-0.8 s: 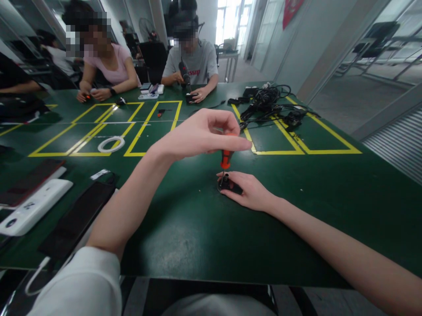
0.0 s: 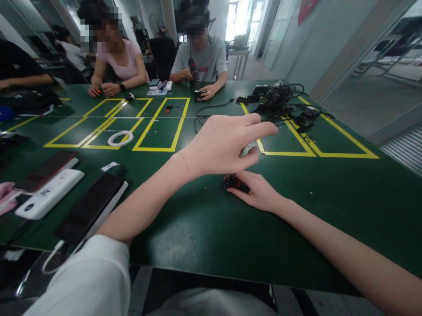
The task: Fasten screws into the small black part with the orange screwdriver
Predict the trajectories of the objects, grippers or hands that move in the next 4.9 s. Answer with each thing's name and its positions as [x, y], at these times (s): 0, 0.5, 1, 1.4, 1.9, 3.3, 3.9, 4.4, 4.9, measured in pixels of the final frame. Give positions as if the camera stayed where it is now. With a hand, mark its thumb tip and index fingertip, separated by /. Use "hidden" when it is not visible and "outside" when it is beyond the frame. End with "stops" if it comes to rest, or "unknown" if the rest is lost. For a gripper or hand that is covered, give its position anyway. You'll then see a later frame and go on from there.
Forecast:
left hand: [250, 143]/[269, 138] [246, 148]/[269, 146] [245, 148]/[271, 143] [243, 150]/[270, 144] [247, 151]/[270, 147] [246, 148]/[271, 145] [247, 147]/[278, 142] [248, 150]/[277, 143] [246, 150]/[274, 147]
right hand: [227, 188]/[225, 182] [227, 188]/[226, 181] [230, 190]/[224, 179] [232, 190]/[225, 180] [243, 188]/[227, 177] [229, 184]/[226, 183] [228, 184]/[231, 187] [229, 185]/[230, 187] [229, 185]/[233, 188]

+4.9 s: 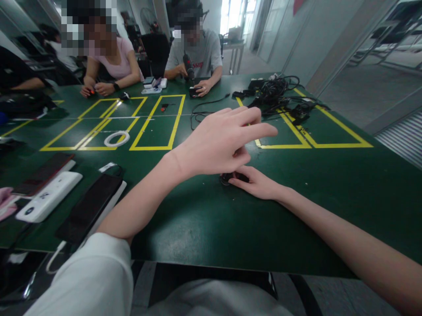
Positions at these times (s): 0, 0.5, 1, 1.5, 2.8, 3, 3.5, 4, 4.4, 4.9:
left hand: [241, 145]/[268, 140] [241, 145]/[270, 139] [241, 145]/[272, 139] [242, 146]/[271, 139] [239, 146]/[279, 127] [239, 145]/[279, 125] [240, 147]/[270, 135] stops

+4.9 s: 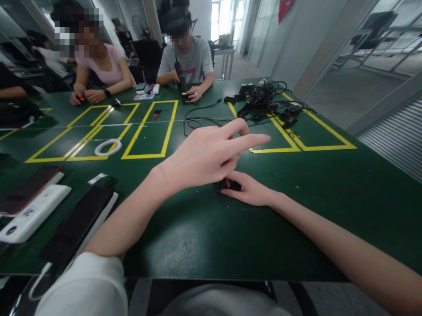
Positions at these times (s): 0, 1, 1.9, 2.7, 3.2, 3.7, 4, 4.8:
left hand: [230, 154]/[263, 142] [231, 153]/[260, 144] [233, 155]/[257, 148] [234, 154]/[256, 148] [236, 155]/[254, 152] [237, 153]/[262, 149] [239, 156]/[263, 151] [235, 154]/[260, 148]

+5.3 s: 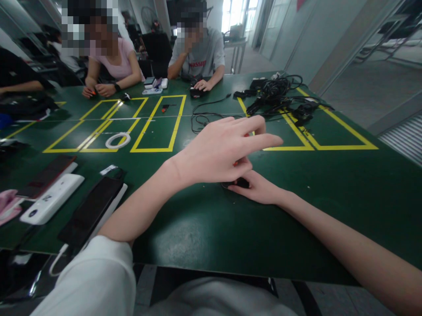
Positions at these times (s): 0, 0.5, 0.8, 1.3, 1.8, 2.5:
left hand: [243, 151]/[272, 146] [244, 151]/[272, 145] [244, 152]/[272, 145] [239, 152]/[278, 141] [244, 149]/[274, 136] [240, 145]/[270, 135]

